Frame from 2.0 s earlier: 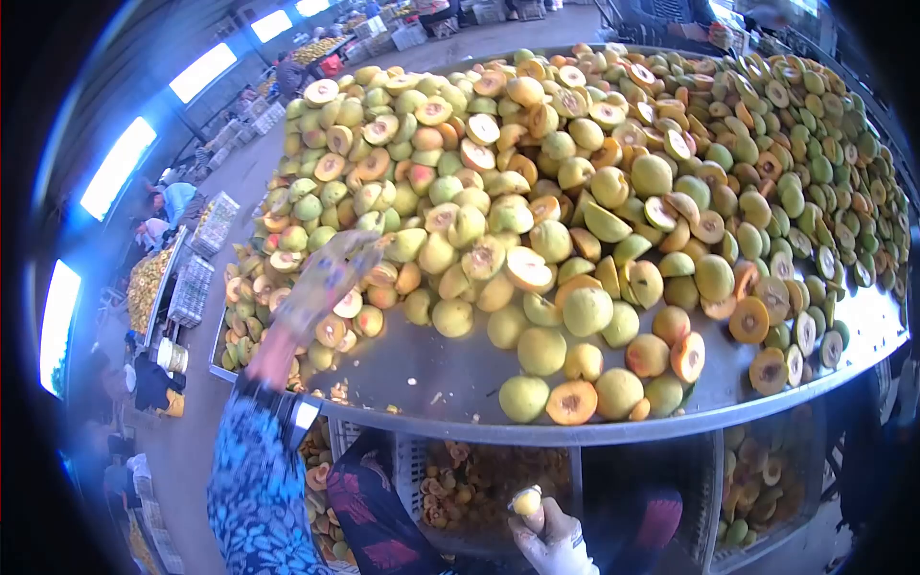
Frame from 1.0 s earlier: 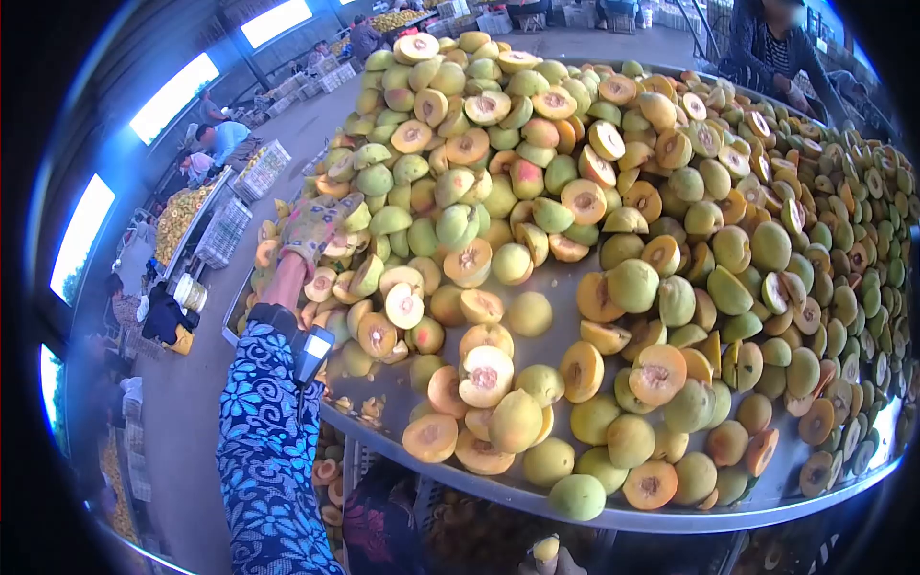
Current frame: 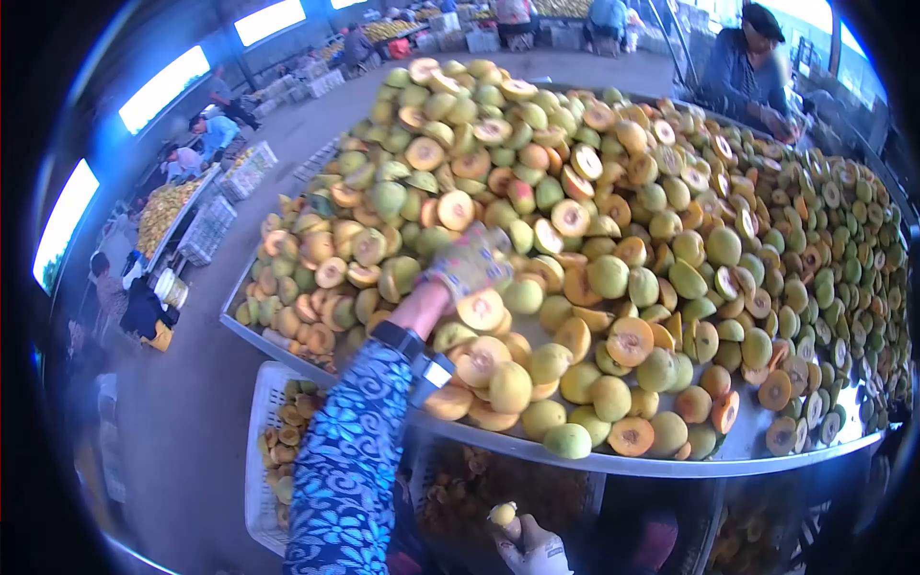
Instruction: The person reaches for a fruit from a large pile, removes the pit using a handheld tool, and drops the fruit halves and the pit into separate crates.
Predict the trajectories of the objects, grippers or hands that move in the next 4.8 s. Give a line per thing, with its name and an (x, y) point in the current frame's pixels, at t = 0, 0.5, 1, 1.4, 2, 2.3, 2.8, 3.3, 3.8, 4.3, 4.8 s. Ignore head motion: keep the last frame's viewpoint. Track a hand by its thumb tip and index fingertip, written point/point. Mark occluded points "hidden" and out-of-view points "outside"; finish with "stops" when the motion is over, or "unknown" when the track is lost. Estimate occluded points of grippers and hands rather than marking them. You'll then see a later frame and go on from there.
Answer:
pitting tool with metal loop: (507, 523) (499, 525) (480, 541) (460, 556) (445, 567) (464, 570) (466, 560) outside outside outside (484, 535)
yellow peach half: hidden hidden (320, 431) (331, 569) (426, 550) (428, 547) (402, 548) outside (407, 571) outside hidden
left hand: (501, 268)/(502, 255) (519, 295)/(520, 294) (265, 412)/(337, 383) (292, 557)/(341, 532) (428, 548)/(433, 534) (451, 555)/(450, 541) (376, 522)/(412, 518) (367, 567)/(406, 560) (395, 553)/(418, 556) (362, 552)/(408, 572) (287, 502)/(283, 485)
right hand: (504, 534)/(507, 522) (507, 542)/(506, 524) (500, 561)/(509, 546) outside/(462, 562) outside/(430, 571) outside outside/(459, 568) outside outside outside (492, 551)/(498, 541)

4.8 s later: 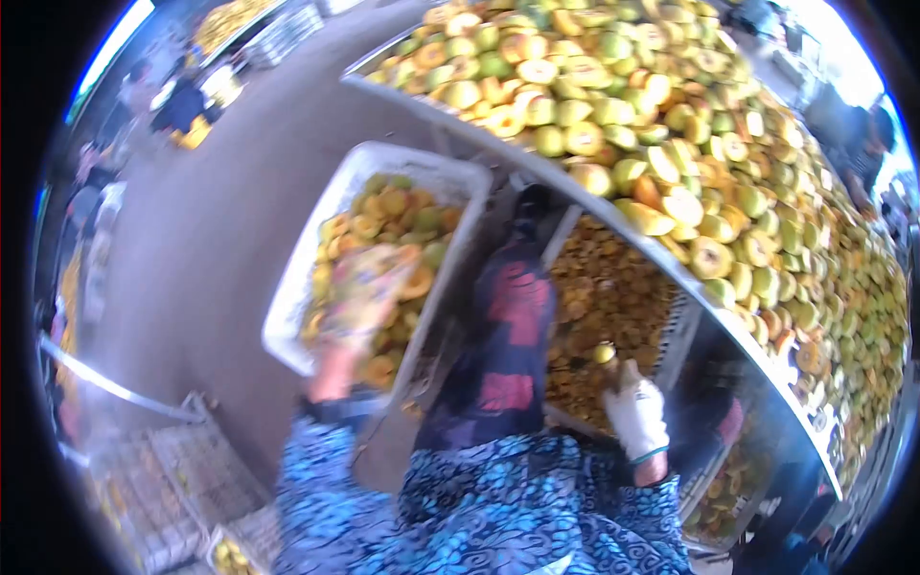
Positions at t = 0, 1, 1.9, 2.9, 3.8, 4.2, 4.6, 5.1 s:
pitting tool with metal loop: (611, 368) (695, 335) (616, 389) (646, 387) (600, 391) (613, 381) (628, 370) (615, 383)
yellow-orange peach half: (644, 218) (665, 340) (606, 362) (646, 370) hidden hidden hidden hidden
peach half with brown pit: (709, 259) (709, 259) (709, 259) (709, 259) (709, 259) (700, 254) (591, 317) (616, 351)
left hand: (399, 283)/(404, 259) (685, 351)/(686, 308) (614, 337)/(632, 339) (688, 344)/(676, 369) (715, 254)/(717, 219) (723, 253)/(713, 219) (599, 294)/(614, 281) (614, 322)/(636, 329)
right hand: (612, 388)/(624, 377) (679, 345)/(664, 341) (600, 403)/(603, 392) (660, 416)/(644, 437) (593, 412)/(610, 402) (606, 399)/(617, 394) (614, 392)/(623, 386) (596, 400)/(598, 387)

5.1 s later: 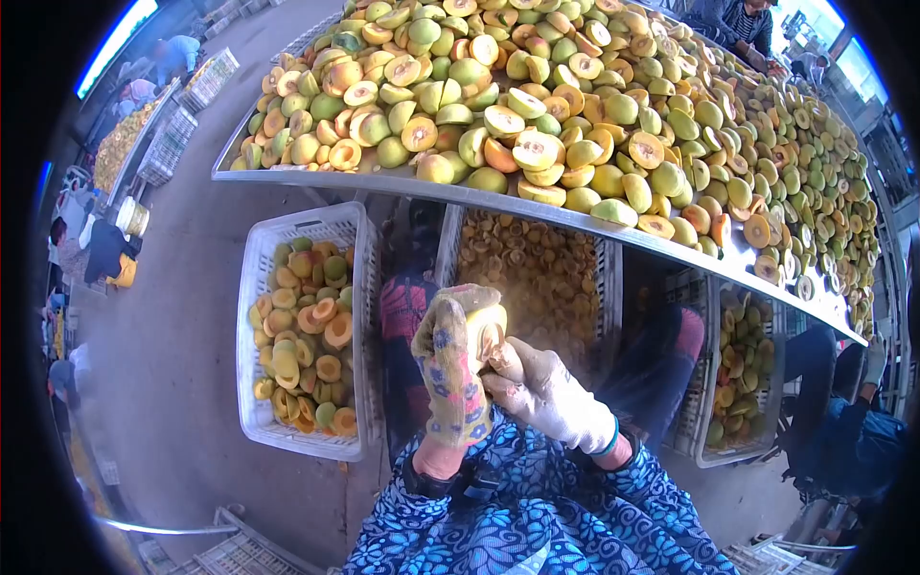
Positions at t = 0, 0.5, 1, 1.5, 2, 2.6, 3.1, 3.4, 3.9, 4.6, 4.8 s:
pitting tool with metal loop: (503, 358) (515, 344) (523, 378) (483, 400) (525, 360) (540, 348) (583, 327) (554, 334) (520, 354) (510, 368) (513, 362)
peach half with brown pit: (486, 328) (501, 327) (514, 365) (483, 372) hidden hidden hidden hidden hidden hidden hidden
pale yellow peach half: (536, 149) (536, 149) (536, 149) (536, 149) (536, 149) (551, 151) (470, 227) (497, 317) (472, 334) (499, 342) (505, 332)
left hand: (449, 306)/(490, 300) (508, 295)/(527, 295) (528, 329)/(533, 322) (478, 342)/(502, 364) (296, 310)/(289, 285) (554, 161)/(543, 120) (487, 203)/(489, 182) (522, 320)/(519, 296) (431, 293)/(476, 284) (484, 311)/(501, 315) (497, 306)/(511, 308)
right hand: (484, 384)/(491, 368) (505, 370)/(502, 365) (509, 406)/(497, 406) (494, 412)/(506, 440) (521, 380)/(526, 360) (534, 374)/(545, 354) (567, 344)/(571, 358) (549, 359)/(553, 379) (509, 382)/(510, 372) (494, 386)/(497, 378) (501, 377)/(499, 382)

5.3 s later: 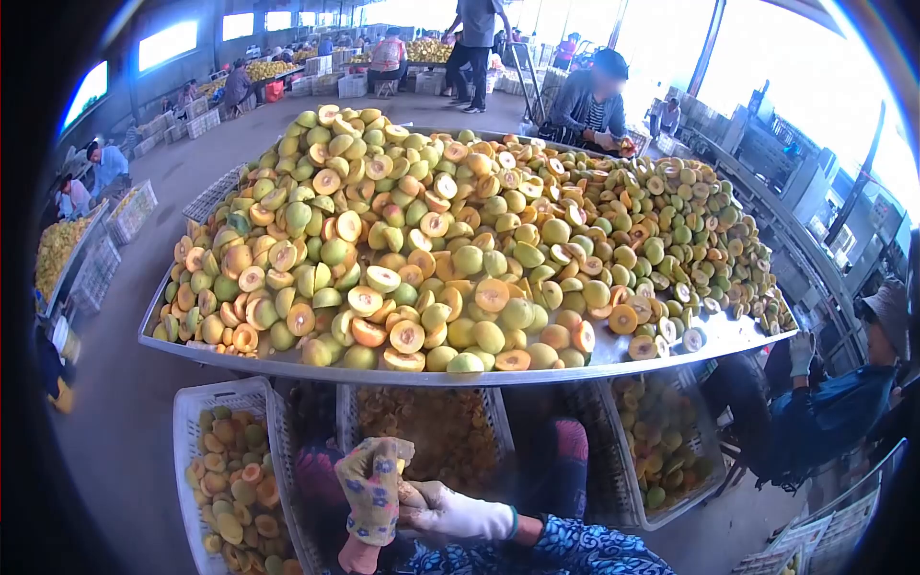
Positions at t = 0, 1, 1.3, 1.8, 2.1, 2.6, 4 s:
pitting tool with metal loop: (410, 494) (403, 477) (429, 484) (417, 502) (422, 495) (423, 489) hidden
pale yellow peach half: (390, 472) (397, 449) (288, 464) hidden hidden hidden hidden
left hand: (388, 441)/(401, 447) (366, 414)/(405, 431) (256, 438)/(283, 438) (295, 365)/(276, 329) (425, 328)/(414, 305) (402, 339)/(397, 314) (392, 479)/(408, 492)
right hand: (402, 513)/(392, 511) (415, 485)/(425, 505) (426, 498)/(429, 487) (413, 520)/(421, 507) (426, 512)/(422, 496) (430, 508)/(436, 492) (410, 535)/(405, 527)

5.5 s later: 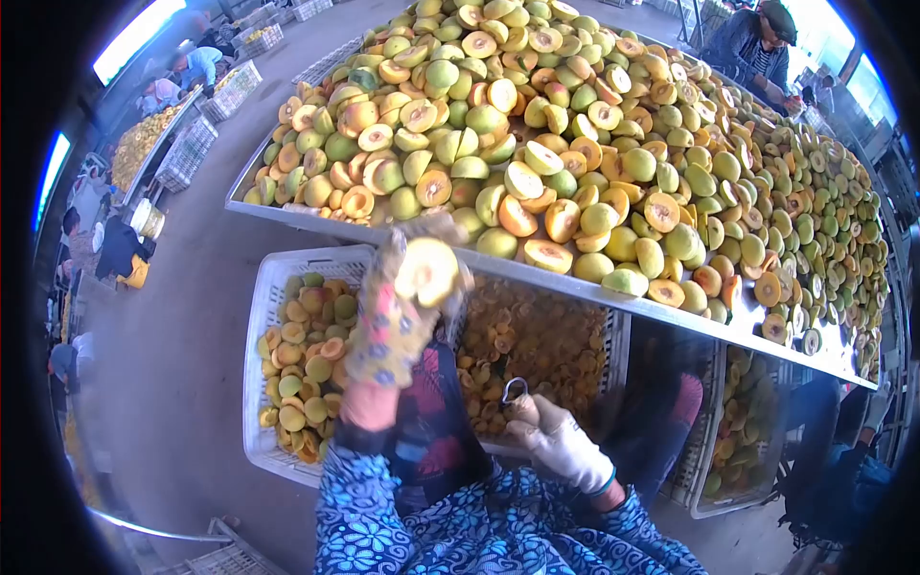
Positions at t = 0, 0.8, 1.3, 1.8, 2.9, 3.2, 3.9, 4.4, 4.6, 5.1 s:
pitting tool with metal loop: (520, 402) (508, 438) (513, 443) (521, 414) (532, 398) (495, 422) (506, 436) (524, 438) (517, 436) (523, 389)
yellow-green blushed peach half: (425, 272) (498, 418) (519, 420) hidden hidden hidden hidden hidden hidden hidden
yellow-green peach half: hidden hidden hidden hidden (444, 298) (472, 387) (500, 415) (520, 413) (527, 413) hidden
left hand: (390, 229)/(443, 224) (472, 389)/(518, 393) (517, 394)/(526, 405) (313, 299)/(295, 283) (385, 256)/(445, 254) (422, 370)/(461, 354) (475, 396)/(501, 390) (553, 384)/(549, 395) (541, 375)/(541, 403) (310, 311)/(303, 288)
right hand: (514, 427)/(522, 420) (494, 459)/(497, 438) (516, 478)/(513, 479) (517, 433)/(525, 423) (528, 425)/(534, 411) (474, 449)/(490, 430) (490, 466)/(482, 442) (519, 466)/(532, 478) (534, 453)/(538, 475) (521, 421)/(523, 416)

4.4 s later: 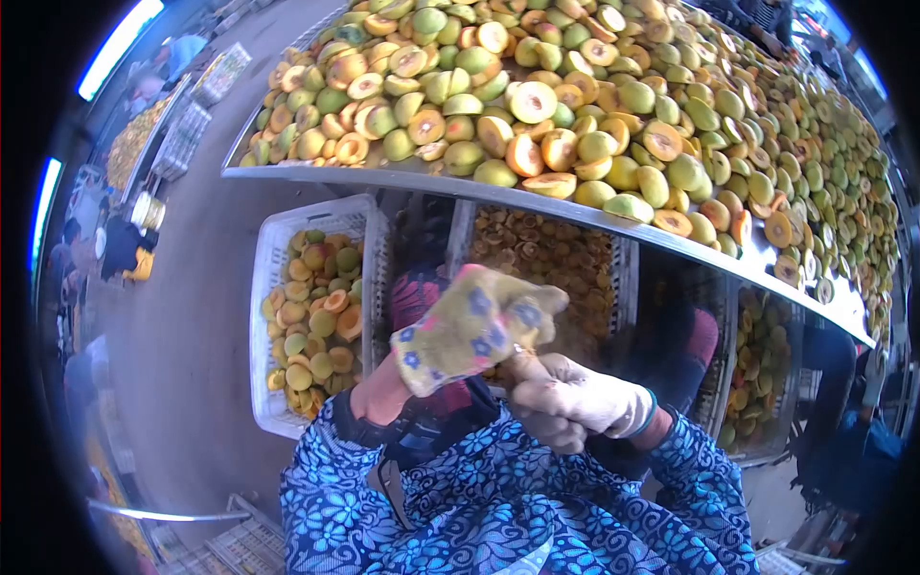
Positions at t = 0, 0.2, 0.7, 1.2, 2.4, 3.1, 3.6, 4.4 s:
pitting tool with metal loop: (525, 365) (516, 362) (526, 322) (517, 359) (519, 335) (548, 289) (558, 307) (524, 341)
orange peach half: (494, 137) (494, 137) (494, 137) (494, 137) (485, 302) (511, 318) (493, 313) (521, 309)
left hand: (551, 298)/(550, 315) (538, 288)/(541, 325) (304, 255)/(298, 233) (446, 133)/(460, 101) (429, 275)/(484, 261) (525, 305)/(521, 276) (471, 293)/(487, 270) (501, 280)/(532, 284)
right hand: (520, 396)/(535, 412) (535, 380)/(541, 407) (525, 356)/(527, 351) (523, 383)/(529, 367) (501, 359)/(506, 349) (540, 318)/(534, 338) (538, 344)/(541, 330) (509, 364)/(510, 349)

